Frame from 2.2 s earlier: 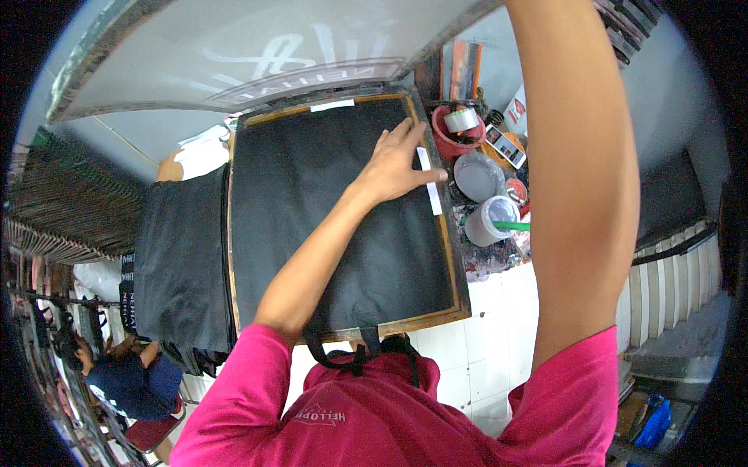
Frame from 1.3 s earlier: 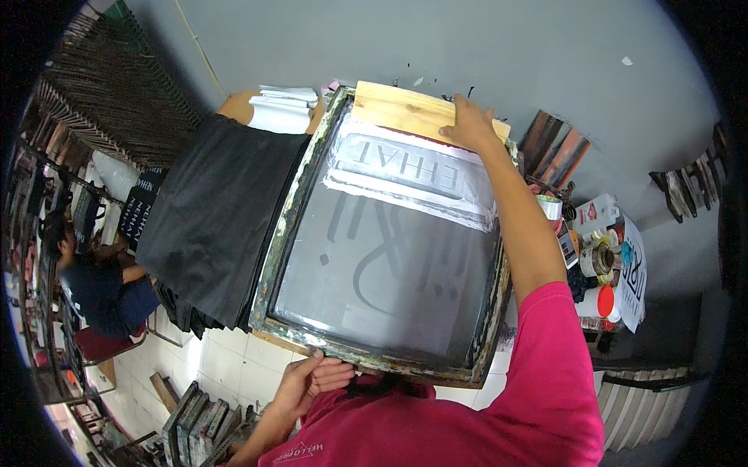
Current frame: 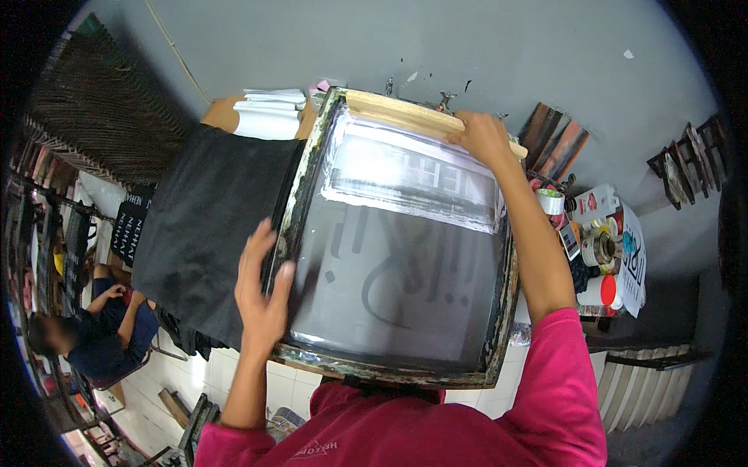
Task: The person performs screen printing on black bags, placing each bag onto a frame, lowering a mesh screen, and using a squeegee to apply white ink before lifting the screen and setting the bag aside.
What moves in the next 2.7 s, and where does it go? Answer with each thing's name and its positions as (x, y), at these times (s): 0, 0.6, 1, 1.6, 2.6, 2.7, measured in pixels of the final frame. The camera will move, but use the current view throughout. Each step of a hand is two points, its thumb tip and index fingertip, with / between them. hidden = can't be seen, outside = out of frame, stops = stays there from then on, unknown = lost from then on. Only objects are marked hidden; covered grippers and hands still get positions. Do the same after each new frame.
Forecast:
mesh printing screen frame: (395, 239) (396, 243) (396, 243) (396, 243) (411, 253) (417, 225)
wooden squeegee: (432, 123) (418, 145) (417, 204) (428, 167) (480, 163) (480, 163)
left hand: (287, 266)/(274, 237) (368, 143)/(359, 130) (349, 200)/(347, 183) (290, 347)/(248, 288) (255, 388)/(141, 311) (180, 364)/(67, 255)
right hand: (445, 139)/(461, 124) (440, 167)/(468, 156) (444, 217)/(464, 206) (453, 183)/(466, 170) (607, 223)/(629, 164) (632, 328)/(659, 251)

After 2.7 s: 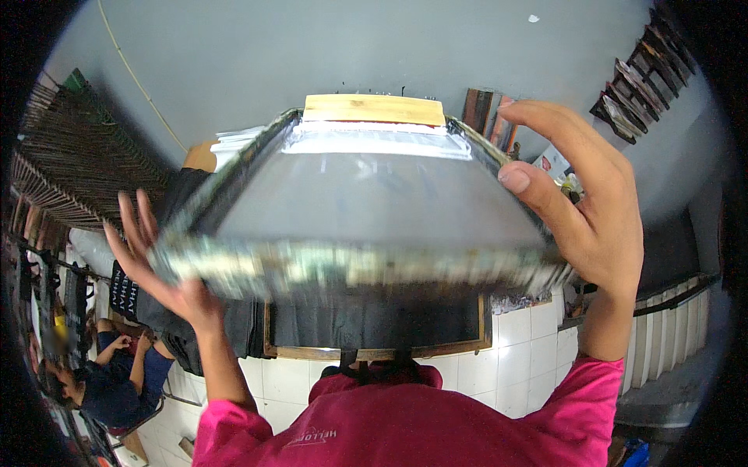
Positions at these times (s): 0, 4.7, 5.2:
black tote bag: (181, 198) (377, 246) (380, 247)
left hand: (195, 270)/(105, 222) (461, 188)/(454, 180) (466, 253)/(465, 192)

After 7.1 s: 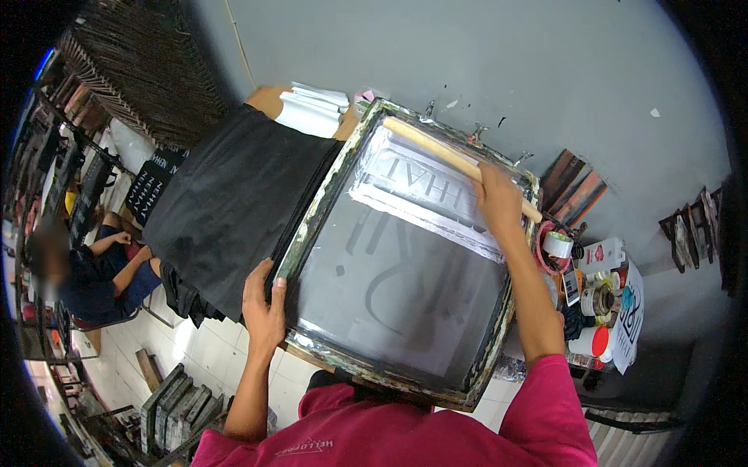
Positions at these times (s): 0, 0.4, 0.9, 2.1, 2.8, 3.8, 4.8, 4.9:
wooden squeegee: (460, 165) (465, 148) (452, 140) (460, 176) (478, 162) (455, 188) (449, 185) (455, 166)
left hand: (278, 279)/(269, 264) (273, 282)/(270, 272) (278, 283)/(274, 274) (271, 278)/(264, 267) (287, 289)/(276, 267) (292, 296)/(281, 268) (286, 289)/(272, 265) (286, 288)/(273, 263)
right hand: (467, 184)/(477, 171) (475, 163)/(483, 152) (440, 144)/(464, 138) (465, 180)/(463, 174) (466, 176)/(496, 177) (458, 203)/(472, 198) (461, 197)/(466, 189) (465, 180)/(474, 170)

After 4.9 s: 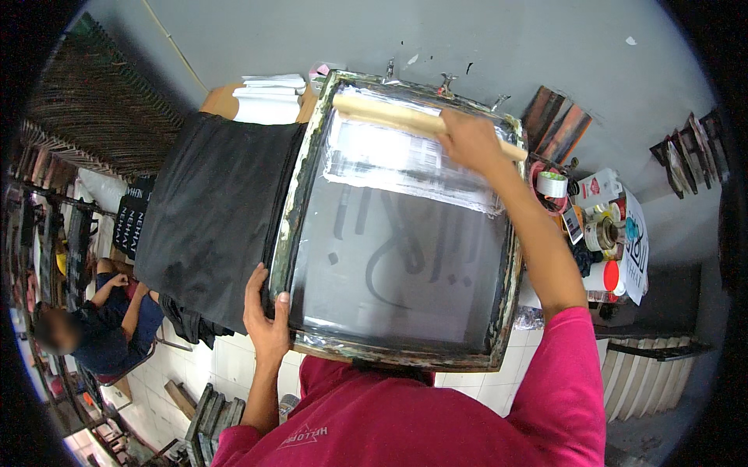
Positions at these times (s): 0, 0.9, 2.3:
wooden squeegee: (429, 124) (424, 119) (429, 97)
left hand: (283, 292)/(264, 269) (368, 114)/(359, 98) (293, 347)/(258, 268)
right hand: (442, 136)/(449, 124) (444, 141)/(474, 130) (448, 117)/(465, 94)

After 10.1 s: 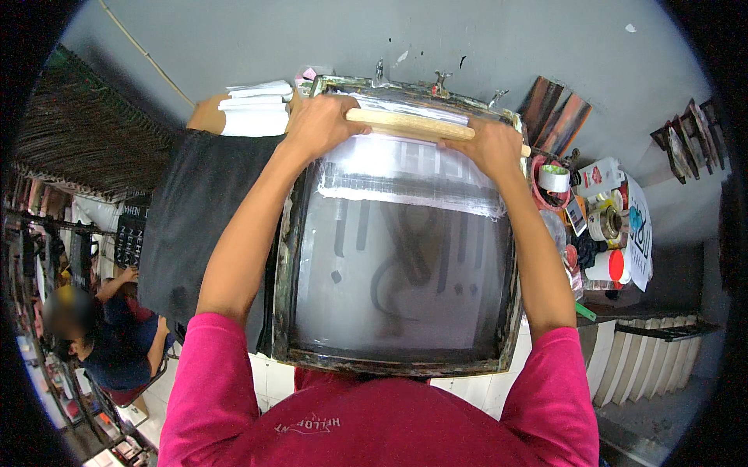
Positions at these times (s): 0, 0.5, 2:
mesh printing screen frame: (403, 231) (403, 231) (421, 261)
wooden squeegee: (415, 126) (418, 194) (473, 160)
left hand: (368, 129)/(354, 115) (352, 199)/(348, 178) (273, 397)/(183, 321)
right hand: (443, 148)/(474, 136) (454, 207)/(470, 194) (598, 238)/(628, 178)

